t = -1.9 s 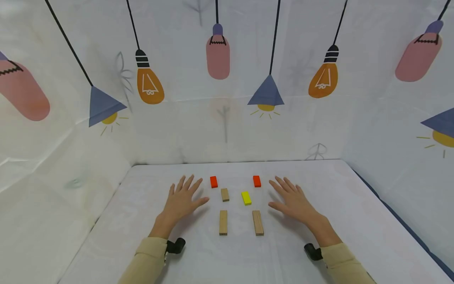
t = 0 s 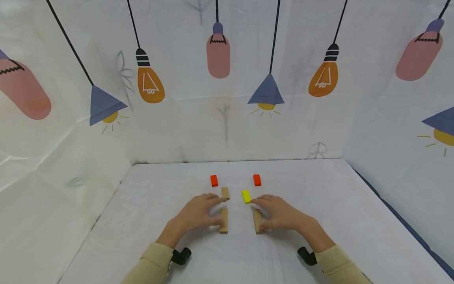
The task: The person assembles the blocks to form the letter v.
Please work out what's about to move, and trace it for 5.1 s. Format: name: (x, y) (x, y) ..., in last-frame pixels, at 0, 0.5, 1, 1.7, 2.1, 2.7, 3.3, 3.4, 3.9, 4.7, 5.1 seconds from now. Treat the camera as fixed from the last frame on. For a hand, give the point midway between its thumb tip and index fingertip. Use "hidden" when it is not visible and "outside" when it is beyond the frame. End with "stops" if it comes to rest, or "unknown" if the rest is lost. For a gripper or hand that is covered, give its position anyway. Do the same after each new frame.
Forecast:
long wooden block: (224, 221) (224, 221) (224, 222) (228, 217) (231, 215) (235, 219) (238, 221) stops
left hand: (225, 214) (227, 224) (226, 228) (228, 222) (230, 221) (235, 224) (238, 227) stops
right hand: (255, 218) (257, 225) (258, 227) unknown

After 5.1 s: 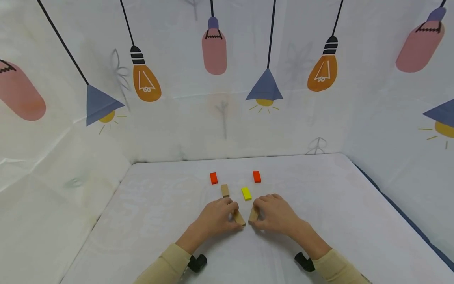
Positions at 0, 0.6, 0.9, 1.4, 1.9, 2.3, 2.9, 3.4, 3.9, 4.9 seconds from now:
left hand: (240, 225) (240, 224) (239, 224) (239, 225) (240, 224) (239, 224) (240, 224) (239, 224) (242, 224) (248, 230)
right hand: (256, 221) (254, 222) (253, 223) (253, 223) (253, 223) (253, 223) (254, 223) (253, 224) (252, 221) (254, 203)

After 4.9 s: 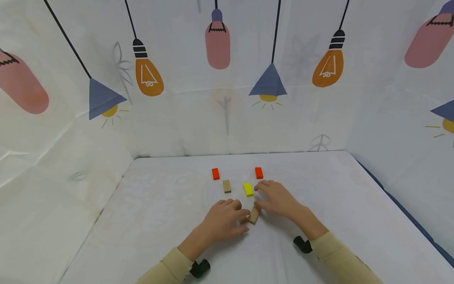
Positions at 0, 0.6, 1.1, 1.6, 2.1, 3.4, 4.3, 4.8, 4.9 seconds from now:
yellow block: (248, 189) (248, 189) (248, 189) (248, 190) (248, 191) (250, 188) (258, 186) (262, 188) (262, 188)
right hand: (256, 199) (254, 194) (253, 192) (249, 195) (250, 195) (251, 192) (261, 189) (265, 193) (265, 193)

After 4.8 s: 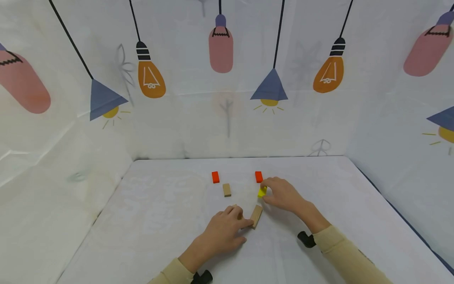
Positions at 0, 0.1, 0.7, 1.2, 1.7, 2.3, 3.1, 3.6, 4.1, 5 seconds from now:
yellow block: (262, 192) (263, 192) (262, 196) (263, 198) stops

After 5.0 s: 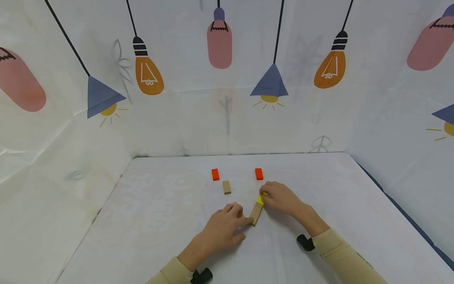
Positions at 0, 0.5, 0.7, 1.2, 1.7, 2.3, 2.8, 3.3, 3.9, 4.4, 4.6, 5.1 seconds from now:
right hand: (264, 200) (264, 197) (264, 196) (264, 193) (262, 187) (262, 184) (261, 182) (261, 180) stops

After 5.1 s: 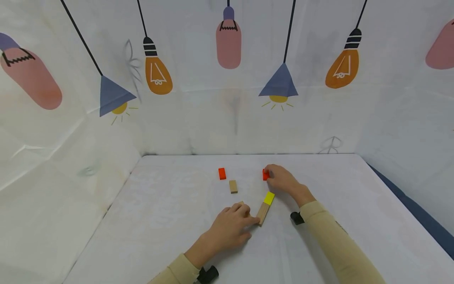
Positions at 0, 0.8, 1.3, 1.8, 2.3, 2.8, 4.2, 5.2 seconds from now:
red block: (266, 174) (266, 177) (267, 176) (267, 177) (268, 177) (270, 179) (273, 187) (273, 188)
right hand: (269, 178) (269, 181) (270, 180) (269, 181) (270, 181) (272, 184) (276, 193) (276, 193)

